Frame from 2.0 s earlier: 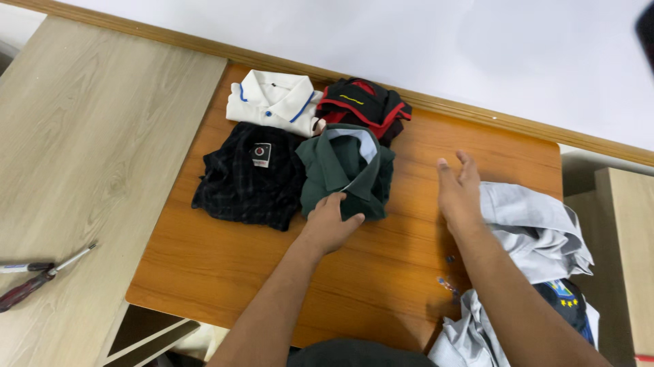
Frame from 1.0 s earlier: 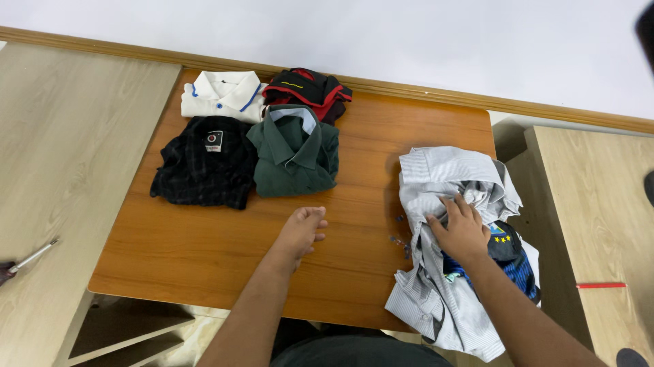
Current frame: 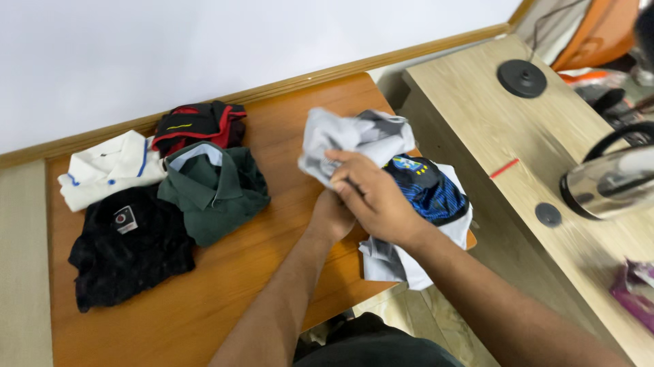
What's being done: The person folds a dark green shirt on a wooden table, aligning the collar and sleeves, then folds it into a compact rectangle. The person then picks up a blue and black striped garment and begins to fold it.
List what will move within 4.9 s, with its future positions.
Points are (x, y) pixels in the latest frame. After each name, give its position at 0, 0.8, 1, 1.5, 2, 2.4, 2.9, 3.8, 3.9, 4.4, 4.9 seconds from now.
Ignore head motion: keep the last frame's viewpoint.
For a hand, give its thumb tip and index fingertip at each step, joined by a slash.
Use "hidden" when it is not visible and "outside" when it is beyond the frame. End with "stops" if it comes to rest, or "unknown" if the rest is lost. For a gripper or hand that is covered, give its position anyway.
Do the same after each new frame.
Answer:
light grey button-up shirt: (370, 153) (347, 188) (350, 188) (393, 164) (391, 165) (374, 161) (369, 164) stops
blue and black striped jersey: (427, 190) (427, 190) (427, 190) (431, 180) (427, 175) (433, 181) (452, 215) (590, 319) (606, 336) (571, 359) outside
left hand: (361, 187)/(357, 166) (347, 202)/(343, 198) (329, 178)/(326, 180) (401, 146)/(386, 124) (399, 168)/(392, 146) (380, 173)/(380, 133) (434, 210)/(432, 204) (550, 308)/(563, 280) (548, 304)/(556, 291) (641, 342)/(628, 339) outside/(640, 346)
right hand: (339, 185)/(336, 182) (387, 233)/(395, 211) (404, 220)/(410, 204) (403, 209)/(401, 205) (428, 195)/(418, 196) (476, 159)/(470, 160) (520, 199)/(499, 182) outside outside (653, 361)/outside outside

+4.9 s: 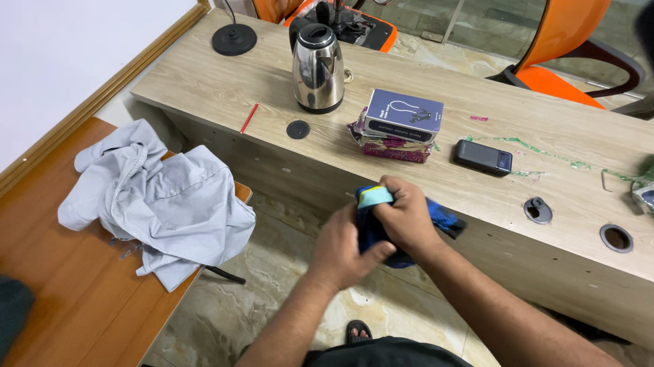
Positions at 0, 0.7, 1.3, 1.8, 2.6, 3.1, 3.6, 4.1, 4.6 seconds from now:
blue and black striped jersey: (383, 226) (353, 246) (365, 231) (376, 221) (354, 224) (356, 225) (336, 261) (332, 257) (332, 229)
left hand: (383, 237)/(359, 203) (355, 204)/(352, 194) (332, 207)/(336, 208) (356, 251)/(355, 230) (255, 200)/(253, 200) (282, 264)/(260, 240) (246, 262)/(249, 250) (241, 239)/(242, 228) (263, 236)/(267, 230)
right hand: (379, 199)/(381, 201) (360, 223)/(355, 182) (371, 189)/(360, 190) (394, 163)/(382, 169) (429, 149)/(424, 148) (433, 153)/(431, 153) (391, 204)/(386, 202) (395, 252)/(391, 247) (405, 176)/(392, 171)

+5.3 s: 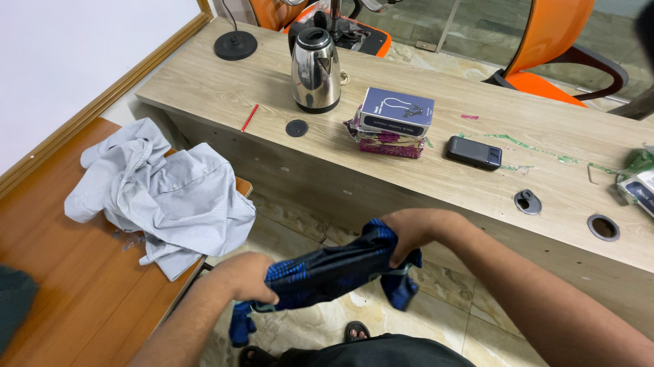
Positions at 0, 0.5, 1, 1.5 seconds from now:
blue and black striped jersey: (329, 272) (324, 215) (310, 223) (335, 282)
left hand: (273, 301)/(275, 281) (259, 215)/(256, 212) (216, 209)/(248, 198) (257, 240)/(260, 242)
right hand: (398, 262)/(380, 237) (388, 197)/(386, 192) (427, 168)/(397, 159) (389, 197)/(380, 215)

